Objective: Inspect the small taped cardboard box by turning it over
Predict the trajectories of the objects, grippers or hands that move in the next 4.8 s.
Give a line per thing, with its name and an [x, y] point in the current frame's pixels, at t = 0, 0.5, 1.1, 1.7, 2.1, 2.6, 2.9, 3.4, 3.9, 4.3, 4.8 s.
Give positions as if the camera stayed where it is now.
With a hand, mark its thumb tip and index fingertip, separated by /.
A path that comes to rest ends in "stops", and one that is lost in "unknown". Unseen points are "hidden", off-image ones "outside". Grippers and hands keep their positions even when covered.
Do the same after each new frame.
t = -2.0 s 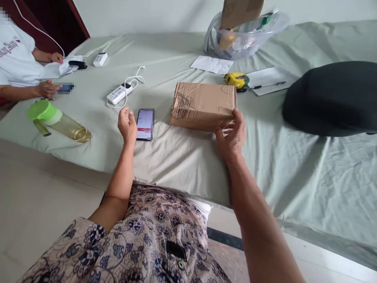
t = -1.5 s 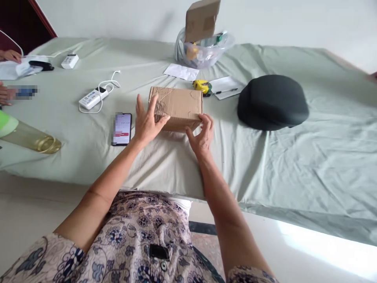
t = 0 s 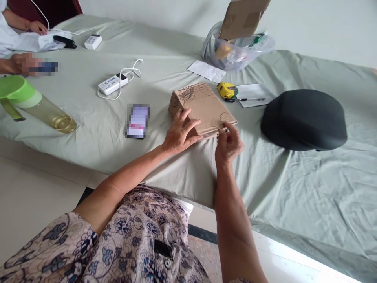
small taped cardboard box: [201, 109] [203, 111] [200, 107] [205, 103] [200, 100] [197, 100] [200, 100] [218, 112] [224, 115] [230, 104] [214, 103]
left hand: [200, 138]/[198, 122] [195, 133]/[199, 123] [185, 123]/[187, 112] [182, 119]/[177, 111] [185, 121]/[173, 107] [197, 130]/[176, 99] [195, 129]/[179, 101] [196, 138]/[201, 115] [194, 140]/[193, 108] [191, 128]/[175, 93] unknown
right hand: [221, 129]/[221, 124] [229, 127]/[227, 127] [206, 137]/[208, 138] [188, 136]/[207, 119] [190, 137]/[203, 120] [187, 139]/[191, 126] [199, 135]/[210, 119] [213, 139]/[220, 121] [262, 131]/[247, 127] [258, 129]/[242, 128] [219, 130]/[231, 123]

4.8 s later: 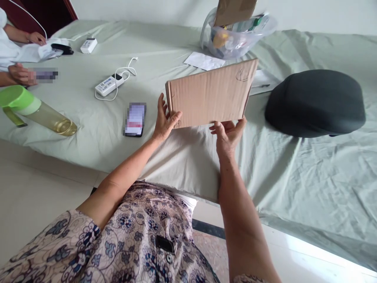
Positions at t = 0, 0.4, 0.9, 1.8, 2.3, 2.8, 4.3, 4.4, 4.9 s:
small taped cardboard box: [210, 94] [203, 99] [211, 103] [205, 104] [203, 102] [203, 102] [208, 104] [206, 108] [207, 101]
right hand: [217, 122]/[231, 114] [216, 121]/[225, 125] [196, 127]/[224, 108] [231, 121]/[236, 115] [223, 122]/[226, 118] [209, 132]/[215, 125] [237, 122]/[246, 112] [238, 121]/[245, 113] [213, 128]/[220, 122]

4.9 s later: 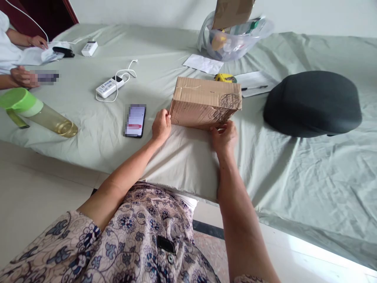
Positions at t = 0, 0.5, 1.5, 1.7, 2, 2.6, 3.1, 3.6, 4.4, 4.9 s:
small taped cardboard box: [206, 102] [205, 103] [203, 102] [202, 102] [203, 102] [194, 97] [195, 97] [200, 96] [199, 93] [198, 93]
left hand: [166, 116]/[169, 117] [170, 124]/[168, 120] [174, 126]/[167, 120] [178, 126]/[167, 115] [183, 127]/[166, 111] [175, 112]/[159, 96] [170, 108]/[160, 93] [178, 109]/[164, 89] [199, 133]/[173, 103] [200, 143]/[179, 105]
right hand: [212, 129]/[219, 123] [215, 132]/[217, 124] [208, 135]/[215, 124] [196, 133]/[219, 118] [192, 130]/[226, 115] [203, 126]/[210, 122] [203, 126]/[205, 134] [231, 122]/[235, 109] [218, 130]/[225, 119] [219, 131]/[224, 122]

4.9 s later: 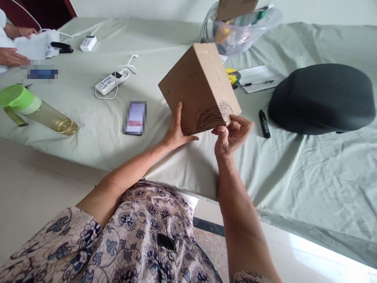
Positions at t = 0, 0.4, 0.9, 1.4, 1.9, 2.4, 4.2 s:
small taped cardboard box: [200, 89] [202, 86] [211, 81] [208, 81] [207, 85] [204, 92] [214, 97]
left hand: [201, 141]/[179, 101] [196, 131]/[182, 102] [191, 126]/[188, 106] [190, 120]/[182, 103] [189, 120]/[184, 107] [182, 117]/[181, 107] [184, 112]/[181, 103]
right hand: [221, 129]/[226, 119] [229, 121]/[224, 119] [228, 118]/[224, 114] [222, 118]/[217, 115] [228, 116]/[226, 108] [217, 118]/[213, 117] [232, 115]/[243, 109]

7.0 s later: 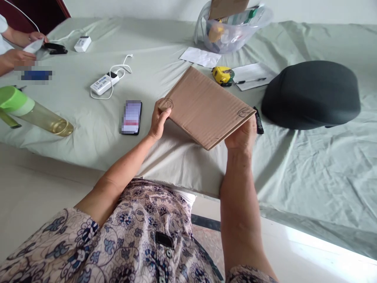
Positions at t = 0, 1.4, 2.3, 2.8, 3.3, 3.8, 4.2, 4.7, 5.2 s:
small taped cardboard box: [206, 106] [194, 93] [204, 92] [204, 99] [202, 95] [209, 97] [202, 98] [203, 98] [200, 94]
left hand: [169, 105]/[168, 102] [164, 102]/[161, 101] [178, 113]/[165, 93] [188, 122]/[163, 95] [184, 118]/[160, 92] [188, 126]/[181, 102] [183, 120]/[166, 103] [187, 120]/[168, 106] [183, 117]/[165, 106]
right hand: [248, 110]/[236, 116] [221, 112]/[214, 117] [227, 113]/[225, 109] [198, 120]/[232, 107] [229, 114]/[219, 118] unknown

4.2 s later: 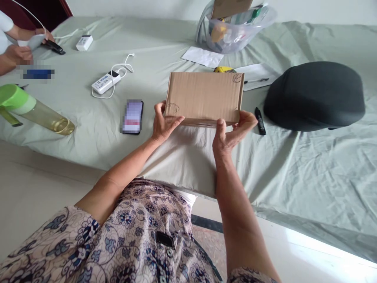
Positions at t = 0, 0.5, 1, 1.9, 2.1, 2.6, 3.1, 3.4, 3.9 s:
small taped cardboard box: [204, 98] [205, 97] [202, 94] [207, 97] [208, 97] [211, 104] [210, 104] [211, 103] [209, 99]
left hand: [184, 119]/[168, 103] [188, 120]/[169, 106] [185, 117]/[167, 106] [179, 114]/[170, 104] [176, 116]/[169, 108] [167, 119]/[168, 113] [180, 114]/[178, 96] [190, 121]/[180, 104] [181, 115]/[174, 112]
right hand: [219, 121]/[236, 112] [197, 122]/[235, 103] [207, 122]/[238, 103] [220, 116]/[236, 103] [226, 115]/[226, 113] [238, 115]/[230, 121] [214, 119]/[237, 102] [201, 122]/[227, 109] [227, 117]/[231, 114]

